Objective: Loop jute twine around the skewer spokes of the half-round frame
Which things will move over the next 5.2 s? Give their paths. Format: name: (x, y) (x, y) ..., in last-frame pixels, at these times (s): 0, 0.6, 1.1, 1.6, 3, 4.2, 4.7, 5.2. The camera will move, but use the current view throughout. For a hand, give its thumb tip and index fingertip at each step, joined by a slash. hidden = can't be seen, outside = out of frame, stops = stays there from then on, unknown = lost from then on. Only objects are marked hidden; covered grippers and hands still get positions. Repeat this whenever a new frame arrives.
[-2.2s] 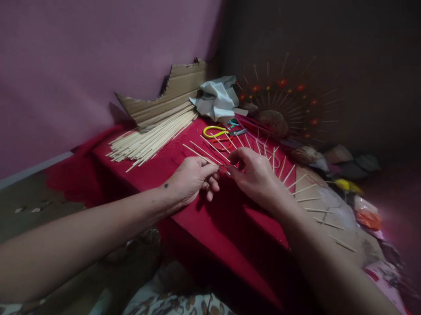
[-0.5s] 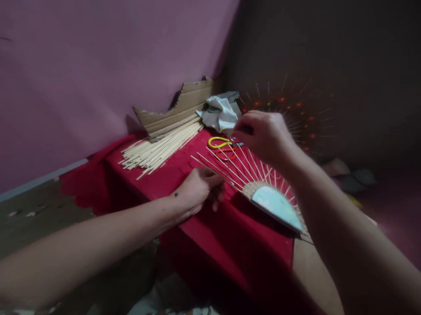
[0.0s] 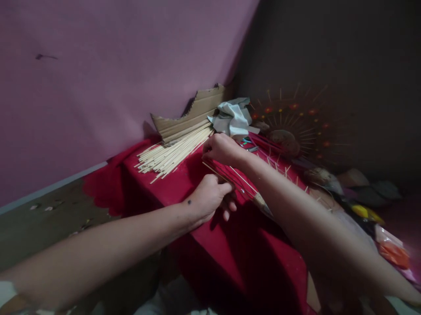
jute twine: (205, 159) (267, 163) (266, 167) (264, 164) (242, 174) (273, 173) stops
left hand: (237, 189)/(238, 192) (236, 188)/(237, 194) (237, 188)/(238, 194) (237, 186)/(239, 193) (237, 178)/(237, 180) (239, 175)/(237, 176) (241, 168)/(237, 169) (243, 170)/(237, 172)
right hand: (208, 154)/(205, 156) (271, 163)/(268, 165) (269, 165)/(265, 168) (266, 163)/(261, 164) (243, 174)/(237, 177) (418, 309)/(413, 294) outside outside

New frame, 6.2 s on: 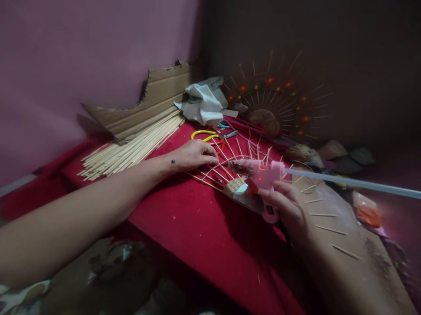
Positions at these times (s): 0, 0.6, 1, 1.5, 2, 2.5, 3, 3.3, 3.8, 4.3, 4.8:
pink hot glue gun: (264, 176) (255, 178) (252, 178) (245, 178) (241, 178) stops
right hand: (255, 189)/(253, 197) (250, 194)/(245, 195) (248, 195)/(244, 196) (244, 194)/(246, 201) (241, 192)/(245, 202) (240, 191)/(248, 203) (241, 193)/(249, 205) (241, 193)/(248, 205) (241, 193)/(241, 200) stops

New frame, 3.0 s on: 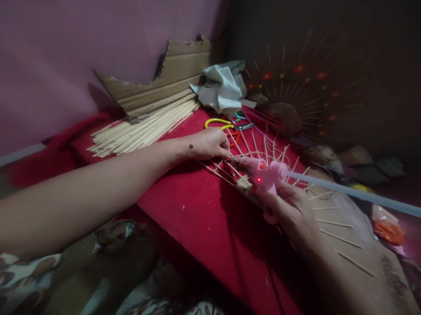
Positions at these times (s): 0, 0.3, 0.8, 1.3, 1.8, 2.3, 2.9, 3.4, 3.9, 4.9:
pink hot glue gun: (265, 174) (265, 175) (265, 174) (265, 174) (265, 174) (264, 175) (264, 175) (264, 175) (265, 175) (290, 178)
right hand: (257, 189)/(264, 203) (257, 189)/(263, 203) (258, 190)/(254, 197) (257, 189)/(254, 197) (257, 190)/(254, 199) (256, 189)/(256, 199) (256, 190)/(260, 204) (255, 191)/(262, 205) (257, 192)/(261, 204) (280, 193)/(274, 192)

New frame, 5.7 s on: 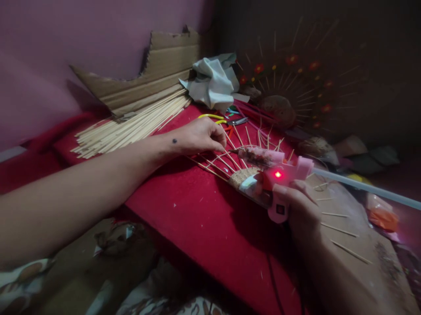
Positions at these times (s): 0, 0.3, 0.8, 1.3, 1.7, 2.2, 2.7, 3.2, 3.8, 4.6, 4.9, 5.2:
pink hot glue gun: (280, 171) (281, 170) (282, 170) (281, 169) (282, 170) (283, 170) (282, 170) (283, 170) (283, 171) (284, 170) (292, 170) (298, 190)
left hand: (222, 151)/(222, 152) (217, 156)/(216, 156) (221, 157)/(221, 156) (220, 158)/(219, 158) (221, 155)/(221, 154) (221, 156)/(220, 157) (220, 156)/(220, 157) (222, 156)/(221, 160) (218, 155)/(220, 160) (221, 157)/(221, 158) (222, 145)/(221, 149) (215, 136)/(216, 138)
right hand: (271, 187)/(264, 191) (271, 187)/(267, 194) (271, 186)/(266, 194) (271, 187)/(276, 200) (271, 186)/(267, 191) (272, 186)/(265, 186) (272, 187)/(267, 188) (272, 185)/(264, 189) (272, 185)/(264, 189) (272, 186)/(262, 187) (278, 185)/(265, 187) (277, 209)/(272, 196)

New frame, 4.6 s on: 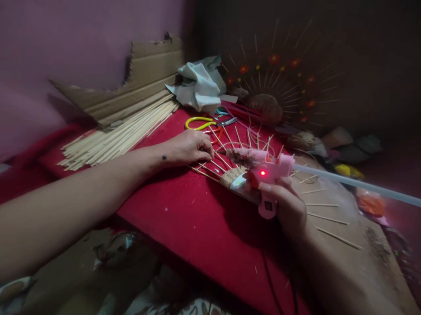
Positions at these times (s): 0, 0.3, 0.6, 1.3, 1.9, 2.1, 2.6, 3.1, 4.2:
half-round frame with skewer spokes: (254, 166) (254, 166) (254, 166) (264, 167) (263, 167) (262, 166) (261, 166) (265, 166) (271, 168)
jute twine: (234, 144) (240, 142) (240, 142) (240, 142) (240, 142) (240, 142) (219, 140) (222, 140) (224, 117)
pink hot glue gun: (265, 167) (271, 166) (277, 184) (337, 241) (384, 284) stops
left hand: (212, 158)/(212, 160) (211, 147)/(211, 151) (204, 139)/(205, 140) (205, 139)/(206, 141) (200, 138)/(203, 137) (197, 136)/(198, 136) (197, 137)/(199, 133) (195, 129)/(192, 125) (202, 133)/(200, 139)
right hand: (259, 183)/(250, 184) (265, 182)/(253, 184) (264, 205)/(260, 192) unknown

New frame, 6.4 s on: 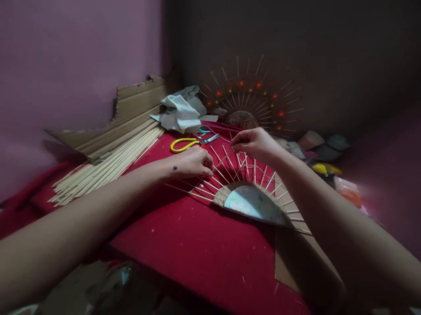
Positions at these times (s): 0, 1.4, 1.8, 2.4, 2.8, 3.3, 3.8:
jute twine: (230, 147) (241, 164) (243, 163) (240, 164) (237, 167) (231, 172) (230, 173)
pink hot glue gun: (367, 268) (367, 268) (367, 268) (400, 226) (264, 163) (254, 166) (253, 165)

